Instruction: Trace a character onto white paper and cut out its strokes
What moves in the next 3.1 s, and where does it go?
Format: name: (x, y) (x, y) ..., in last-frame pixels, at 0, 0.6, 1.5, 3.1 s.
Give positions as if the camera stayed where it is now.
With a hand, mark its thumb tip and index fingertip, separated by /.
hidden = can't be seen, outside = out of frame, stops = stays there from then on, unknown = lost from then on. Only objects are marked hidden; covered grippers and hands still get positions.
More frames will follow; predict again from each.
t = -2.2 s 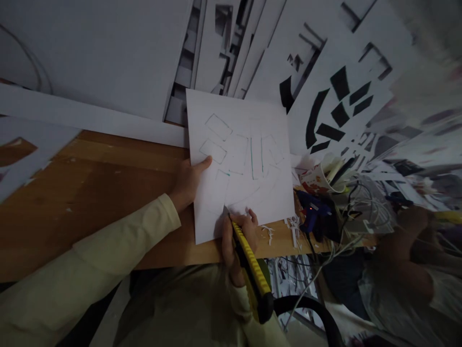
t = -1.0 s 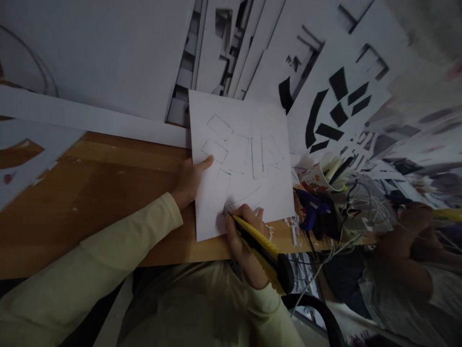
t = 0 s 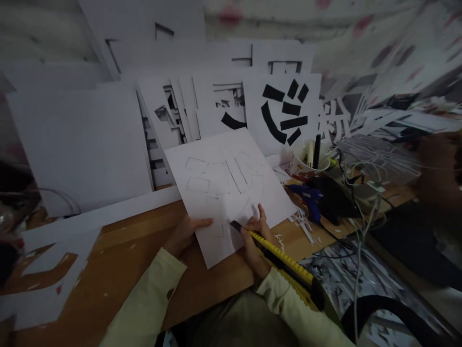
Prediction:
yellow and black utility knife: (261, 246) (253, 230) (255, 230) (244, 234)

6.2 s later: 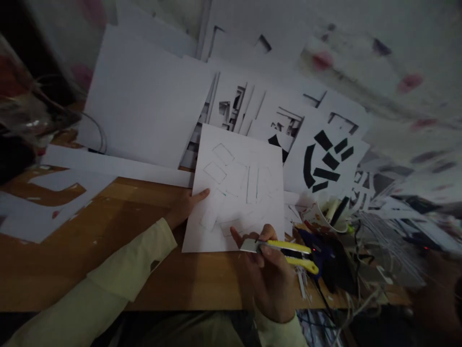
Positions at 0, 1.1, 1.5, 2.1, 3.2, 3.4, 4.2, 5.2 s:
white sheet with green traced outlines: (238, 191) (231, 176) stops
yellow and black utility knife: (284, 253) (220, 251) (223, 250) (221, 245) (226, 247) (228, 248) (236, 253) (225, 251)
left hand: (213, 190)/(210, 192) (208, 194)/(206, 186) (210, 193)/(206, 190) (211, 194)/(211, 194) (209, 199)/(212, 196) stops
right hand: (261, 247)/(264, 246) (206, 230)/(201, 237) (207, 231)/(201, 237) (206, 224)/(204, 231) (208, 229)/(208, 236) (211, 229)/(210, 238) (217, 233)/(219, 243) unknown

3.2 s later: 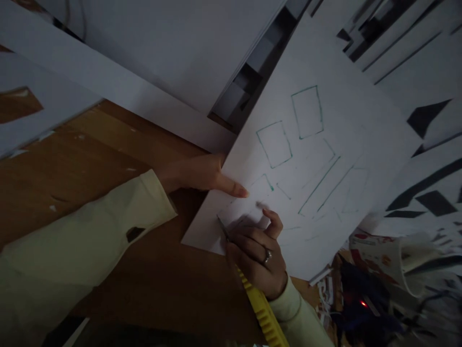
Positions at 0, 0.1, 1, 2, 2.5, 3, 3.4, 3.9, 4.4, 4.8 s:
white sheet with green traced outlines: (305, 162) (305, 162) (306, 162) (307, 165) (302, 171) stops
yellow and black utility knife: (258, 304) (261, 306) (270, 312) (256, 314) (247, 316) (248, 308) (250, 308) stops
right hand: (231, 244)/(228, 257) (235, 245)/(231, 260) (243, 252)/(240, 269) unknown

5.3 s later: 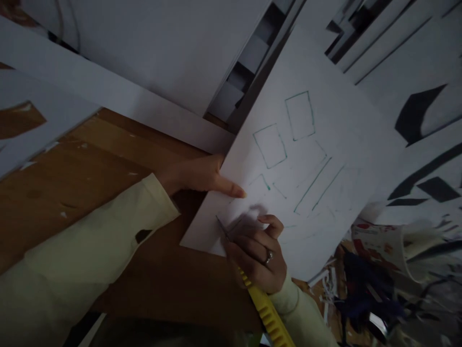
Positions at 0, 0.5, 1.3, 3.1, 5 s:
yellow and black utility knife: (262, 304) (264, 312) (247, 300) hidden hidden
left hand: (248, 197)/(248, 188) (247, 193)/(248, 185) (245, 198)/(248, 189) (255, 197)/(251, 179) unknown
right hand: (233, 244)/(227, 252) (231, 256)/(224, 261) (225, 234)/(217, 240) unknown

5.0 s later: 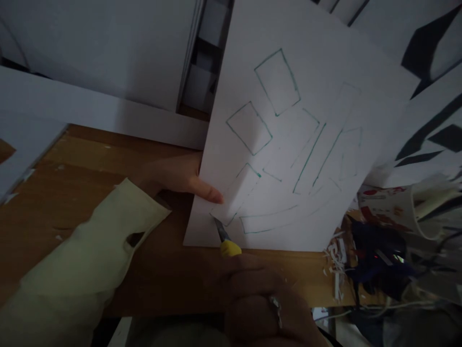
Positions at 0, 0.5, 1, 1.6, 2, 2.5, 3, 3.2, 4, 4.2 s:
white sheet with green traced outlines: hidden hidden (301, 135) (304, 176) (307, 167) (315, 186) (310, 186) (308, 186) (286, 178) (285, 179)
yellow and black utility knife: hidden hidden (247, 301) outside outside (305, 298) (316, 289) (316, 288) (318, 292) (319, 293)

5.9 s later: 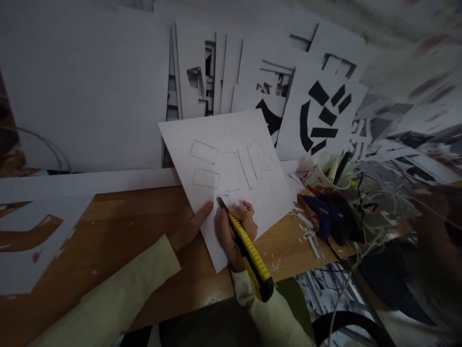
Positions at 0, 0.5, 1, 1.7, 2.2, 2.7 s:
yellow and black utility knife: (248, 251) (250, 247) (246, 246) (247, 255) (249, 269) hidden
right hand: (224, 212)/(227, 216) (224, 208)/(228, 210) (221, 209)/(224, 214) (219, 218)/(222, 224) (218, 232)/(223, 236) unknown

